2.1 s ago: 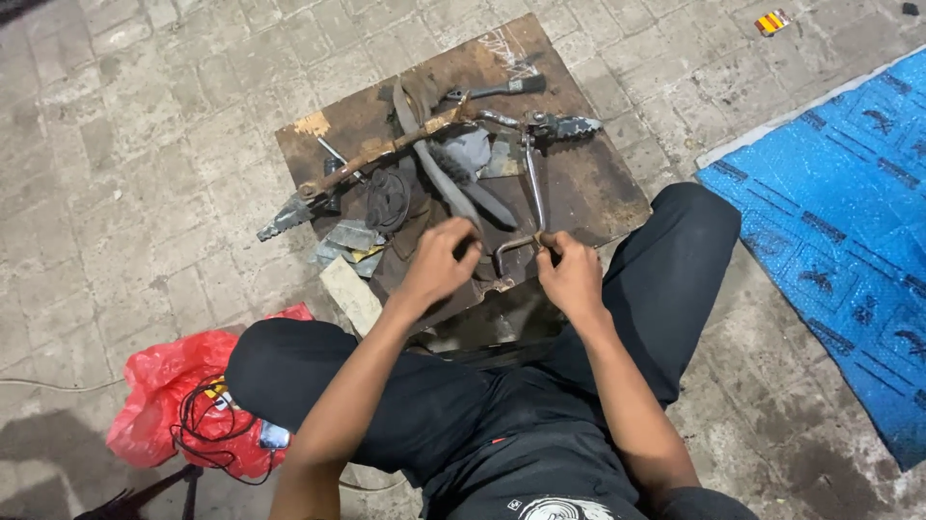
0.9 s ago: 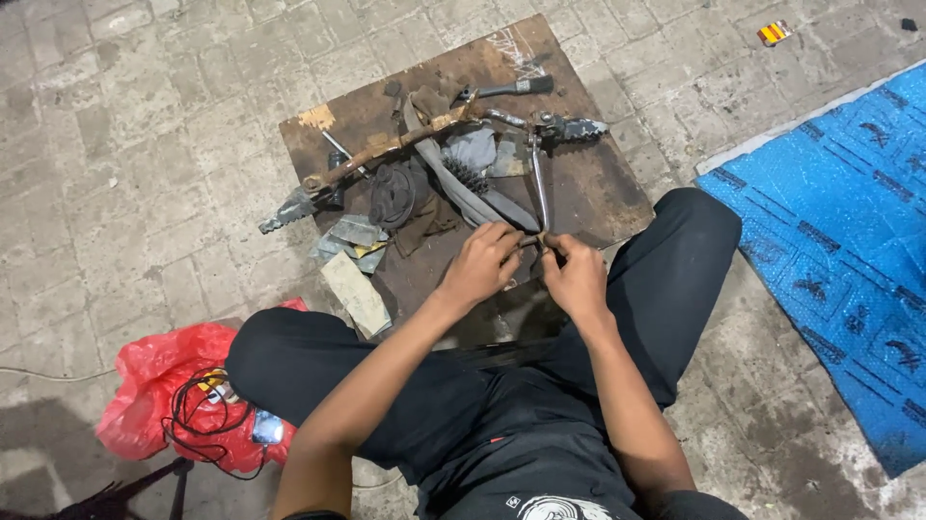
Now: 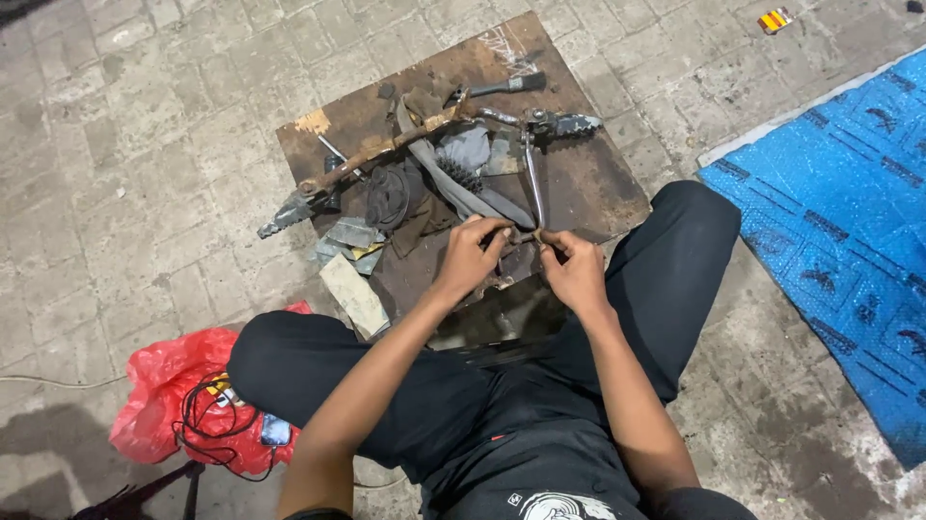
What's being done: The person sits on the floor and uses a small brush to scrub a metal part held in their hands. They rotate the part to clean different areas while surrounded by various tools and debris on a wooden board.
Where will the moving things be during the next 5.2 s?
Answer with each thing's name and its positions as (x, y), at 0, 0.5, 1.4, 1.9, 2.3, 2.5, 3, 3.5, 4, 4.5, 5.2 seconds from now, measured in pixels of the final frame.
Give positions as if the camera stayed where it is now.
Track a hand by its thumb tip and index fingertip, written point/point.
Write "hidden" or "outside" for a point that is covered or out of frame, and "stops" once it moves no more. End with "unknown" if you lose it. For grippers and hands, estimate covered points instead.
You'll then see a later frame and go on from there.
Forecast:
left hand: (505, 230)/(512, 225) (511, 238)/(511, 232) (531, 238)/(530, 236) (520, 240)/(524, 238) (513, 249)/(516, 245) (512, 250)/(517, 246) (502, 256)/(507, 251) (494, 261)/(497, 253) (489, 267)/(487, 263) stops

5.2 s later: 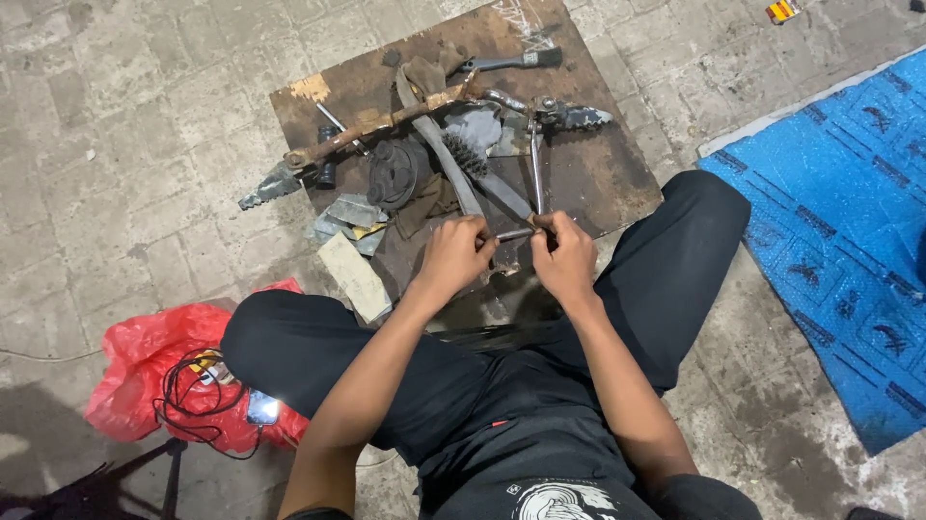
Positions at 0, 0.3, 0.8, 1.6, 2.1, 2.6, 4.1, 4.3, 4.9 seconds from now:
small piece of brown sandpaper: (537, 222) (538, 222) (537, 223) (528, 229) (532, 227) (540, 221) (544, 220) (519, 230) (522, 229)
left hand: (489, 243)/(484, 244) (487, 246)/(487, 245) (478, 262)/(478, 242) (485, 264)/(490, 237) (497, 262)/(498, 234) stops
right hand: (543, 232)/(536, 224) (545, 230)/(538, 221) (536, 230)/(538, 226) (530, 235)/(532, 230) (530, 236)/(534, 233) (541, 228)/(543, 232) (545, 224)/(544, 231) (517, 236)/(521, 237) (523, 235)/(527, 235)

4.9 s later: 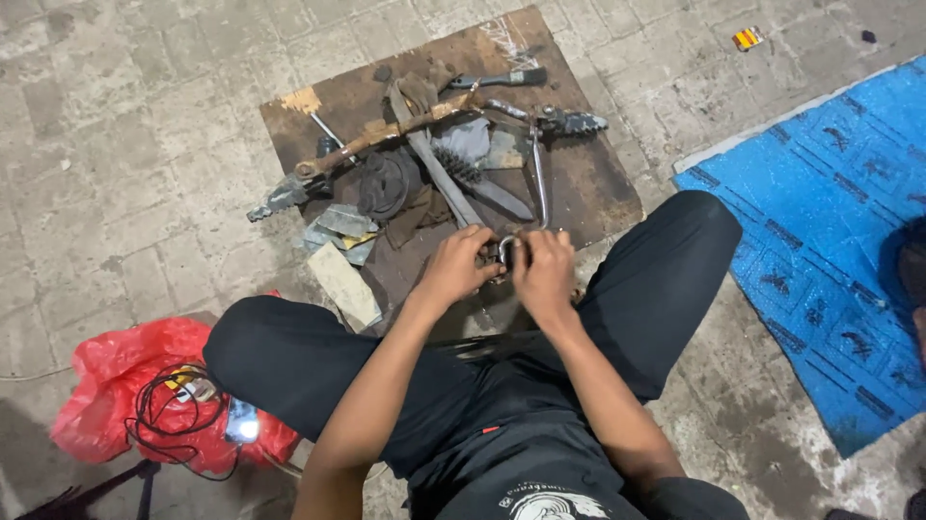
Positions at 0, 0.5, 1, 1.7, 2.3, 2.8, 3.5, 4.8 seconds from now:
small piece of brown sandpaper: (517, 240) (514, 241) (513, 243) (502, 249) (497, 254) (501, 256) stops
left hand: (496, 271)/(494, 246) (495, 269)/(494, 244) (497, 271)/(495, 244) (495, 276)/(494, 242) (499, 274)/(493, 227) (501, 277)/(496, 228) (502, 276)/(497, 243) (495, 275)/(493, 242)
right hand: (517, 246)/(522, 246) (519, 246)/(520, 249) (514, 253)/(514, 252) (503, 253)/(504, 258) (496, 262)/(498, 261) (501, 262)/(500, 262) stops

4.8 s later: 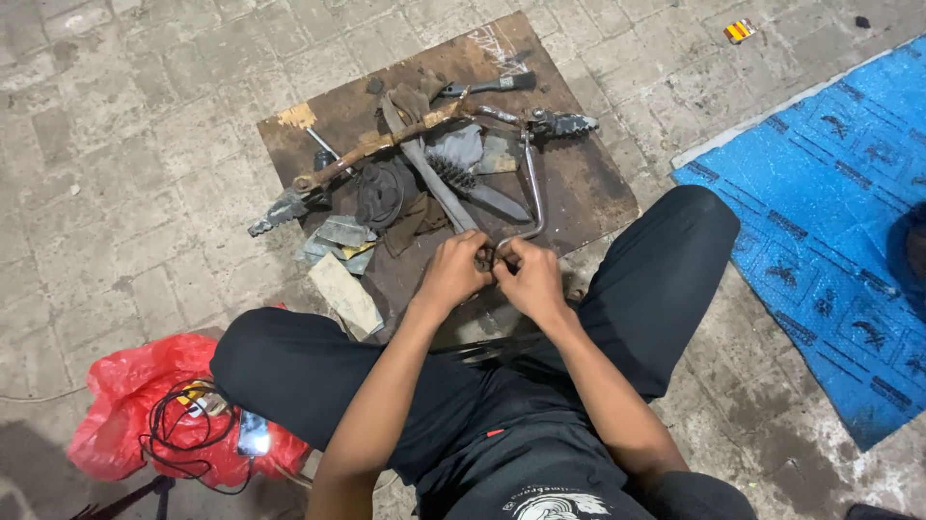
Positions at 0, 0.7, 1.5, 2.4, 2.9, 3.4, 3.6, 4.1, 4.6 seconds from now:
small piece of brown sandpaper: (501, 256) (501, 244) (497, 247) (494, 253) (497, 247) (497, 239) (501, 236) (502, 247) (512, 240)
right hand: (499, 266)/(500, 260) (502, 253)/(503, 240) (500, 258)/(505, 253) (495, 258)/(497, 250) (500, 252)/(504, 249) (498, 245)/(503, 246) (502, 239)/(506, 236) (505, 256)/(506, 250) (514, 247)/(518, 240)

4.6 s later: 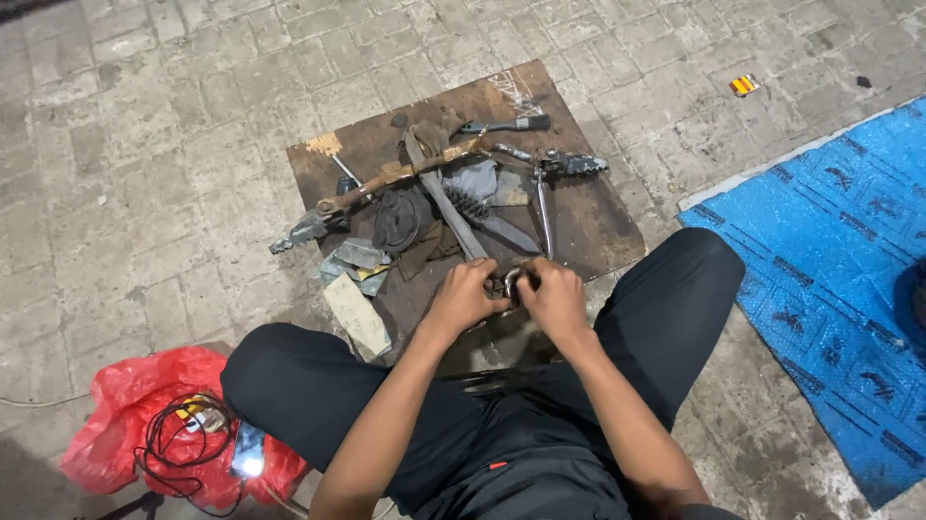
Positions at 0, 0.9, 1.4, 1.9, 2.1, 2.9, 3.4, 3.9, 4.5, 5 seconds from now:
right hand: (525, 280)/(530, 273) (521, 286)/(524, 280) (527, 275)/(528, 271) (518, 279)/(516, 276) (530, 272)/(529, 270) (520, 278)/(520, 277) (540, 271)/(536, 268) (538, 268)/(535, 265) (512, 274)/(513, 273) (538, 266)/(536, 266)

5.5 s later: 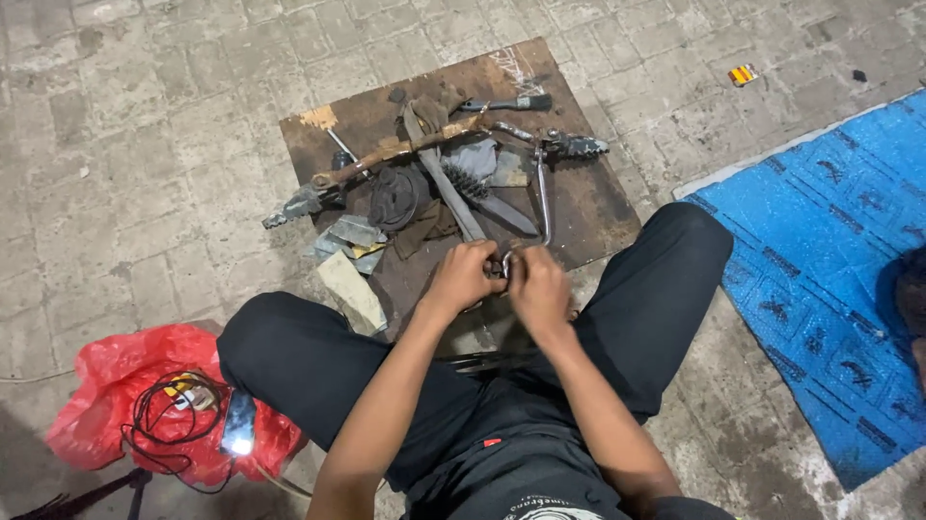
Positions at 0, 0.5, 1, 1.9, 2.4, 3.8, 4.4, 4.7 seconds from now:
metal footpeg bar with bent chrome lever: (441, 133) (442, 134) (443, 130) (509, 45) (493, 66) (449, 109) stops
small piece of brown sandpaper: (514, 256) (509, 256) (522, 253) (559, 194) (554, 188) (523, 220) (520, 228) (519, 230)
left hand: (506, 287)/(494, 266) (505, 286)/(492, 265) (504, 285)/(494, 263) (531, 219)/(526, 198) (529, 214)/(531, 189) (508, 253)/(504, 220) (500, 257)/(501, 227) (502, 259)/(503, 228)
right hand: (517, 261)/(516, 260) (510, 265)/(510, 260) (522, 254)/(524, 256) (569, 202)/(571, 200) (556, 199)/(556, 196) (520, 227)/(523, 227) (522, 235)/(523, 235) (521, 239)/(525, 240)

